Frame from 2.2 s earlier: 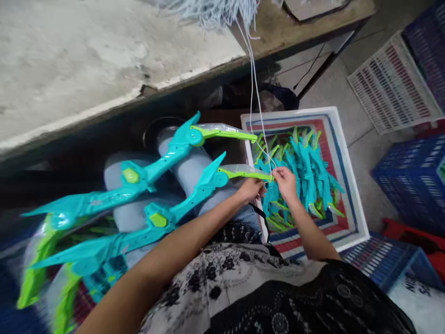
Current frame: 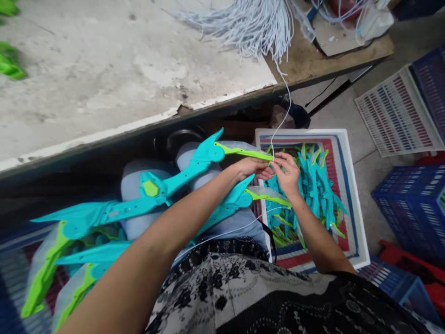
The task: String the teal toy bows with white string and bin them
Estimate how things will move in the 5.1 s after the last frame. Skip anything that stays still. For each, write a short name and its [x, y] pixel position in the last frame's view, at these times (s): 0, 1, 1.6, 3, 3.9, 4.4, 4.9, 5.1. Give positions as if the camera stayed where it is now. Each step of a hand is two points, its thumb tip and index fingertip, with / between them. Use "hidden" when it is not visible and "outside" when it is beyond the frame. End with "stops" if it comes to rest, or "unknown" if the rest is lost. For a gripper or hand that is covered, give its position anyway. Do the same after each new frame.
teal and green toy bow: [151, 188] [164, 186] [183, 171] [181, 163] [174, 173] [160, 187] [176, 189] [168, 181]
white string: [284, 121] [96, 231] hidden outside outside hidden outside hidden
left hand: [269, 165]/[271, 167] outside [83, 267]/[96, 257] outside outside outside outside outside
right hand: [273, 162]/[270, 161] [270, 161]/[275, 146] [148, 200]/[129, 196] [162, 178]/[142, 172] [125, 186]/[118, 179] outside unknown

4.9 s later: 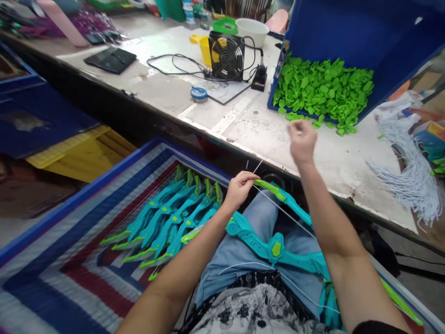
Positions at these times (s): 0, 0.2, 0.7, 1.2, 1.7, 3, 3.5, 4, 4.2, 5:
teal and green toy bow: [314, 230] [316, 223] [313, 219] [316, 220] [315, 221] [317, 224] [318, 224] [317, 224] [315, 222] [313, 226]
white string: [270, 266] [270, 266] [270, 266] [270, 266] [270, 266] [270, 266] [270, 266] [270, 266] [270, 266] [260, 277]
white string: [299, 224] [320, 240] [325, 251] [326, 253] [323, 258] [321, 262] [320, 261] [320, 264] [325, 265] [253, 197]
left hand: [256, 177]/[258, 178] [250, 167]/[250, 169] [250, 168]/[247, 170] [247, 169]/[245, 171] [254, 178]/[250, 179] [250, 191]/[251, 193] [251, 191]/[248, 197] [247, 195]/[247, 193] [235, 234]/[234, 232] [249, 262]/[249, 282]
right hand: [285, 130]/[282, 135] [250, 175]/[249, 178] [250, 169]/[246, 170] [250, 172]/[245, 171] [253, 177]/[250, 181] [251, 191]/[246, 193] [250, 192]/[244, 191] [254, 190]/[251, 192] [256, 192]/[252, 194] [225, 226]/[217, 218]

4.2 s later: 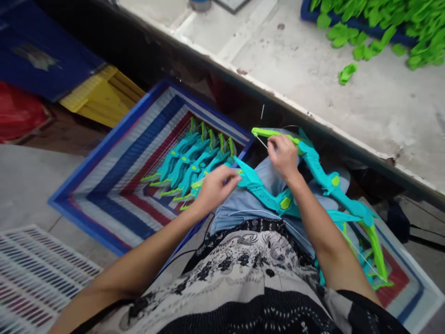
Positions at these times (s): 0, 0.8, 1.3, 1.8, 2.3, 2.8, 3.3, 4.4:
teal and green toy bow: [285, 202] [288, 201] [293, 219] [292, 220] [291, 221] [293, 223] [291, 227] [259, 242]
white string: [261, 214] [264, 228] [276, 247] [263, 231] [263, 233] [264, 232] [264, 235] [254, 215]
white string: [334, 223] [266, 151] stops
left hand: [243, 182]/[242, 180] [254, 205]/[253, 222] [235, 193]/[234, 196] [206, 156]/[208, 159] [205, 154]/[206, 157] [206, 151]/[208, 155] [211, 152]/[207, 151] [223, 148]/[228, 148]
right hand: [269, 143]/[264, 145] [234, 175]/[227, 168] [246, 181]/[240, 167] [248, 179]/[243, 165] [248, 178]/[244, 164] [248, 178]/[244, 164] [246, 179]/[242, 165] [264, 67]/[264, 75]

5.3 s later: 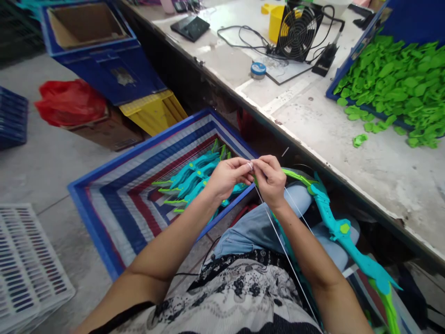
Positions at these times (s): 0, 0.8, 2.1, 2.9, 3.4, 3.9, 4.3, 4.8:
teal and green toy bow: [293, 260] [302, 269] [295, 266] [316, 254] [316, 246] [287, 235] [173, 197] [195, 194]
teal and green toy bow: [344, 229] [344, 229] [344, 229] [341, 244] [335, 243] [300, 232] [180, 186] [198, 183]
white string: [286, 255] [287, 258] [276, 259] [329, 232] [345, 229] [315, 215] [163, 177] [186, 183]
white string: [309, 229] [309, 229] [309, 229] [349, 220] [347, 216] [322, 218] [164, 169] [187, 173]
left hand: [257, 166]/[252, 167] [263, 173]/[259, 175] [255, 183]/[256, 181] [303, 238]/[314, 228] [315, 226]/[317, 221] [276, 221]/[288, 213] [167, 201]/[170, 189] unknown
right hand: [256, 165]/[249, 164] [263, 169]/[259, 174] [264, 181]/[259, 184] [332, 238]/[322, 223] [344, 220]/[338, 217] [355, 223]/[353, 216] [301, 152]/[299, 147] [258, 131]/[257, 106]

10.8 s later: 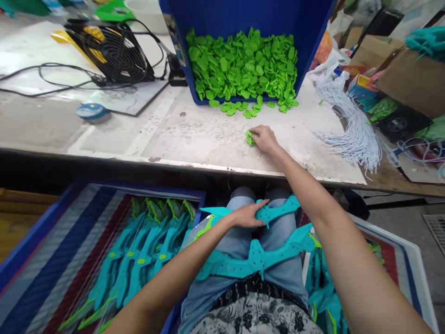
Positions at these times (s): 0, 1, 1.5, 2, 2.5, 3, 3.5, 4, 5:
teal and green toy bow: [265, 213] [262, 206] [264, 206] [264, 205] [265, 207] [266, 206] [266, 204] [266, 214] [268, 216]
small green plastic cap: [250, 137] [276, 212] [266, 216] [269, 216] [265, 219] [265, 217] [265, 215] hidden hidden
small green plastic cap: hidden [249, 142] [249, 142] [249, 142] [249, 142] [249, 142] [249, 142] [249, 142] [269, 204]
left hand: [265, 224]/[268, 199] [261, 200]/[261, 199] [263, 202]/[263, 201] [263, 209]/[262, 202] [263, 204]/[265, 202] [267, 212]/[260, 204] [266, 212]/[260, 204] [261, 218]/[265, 208] [270, 201]/[266, 202]
right hand: [252, 135]/[248, 133] [270, 215]/[267, 206] [264, 216]/[261, 208] [263, 214]/[265, 204] [264, 217]/[264, 206] [263, 213]/[267, 199] [261, 212]/[266, 195] [266, 218]/[265, 206] [269, 203]/[270, 198]

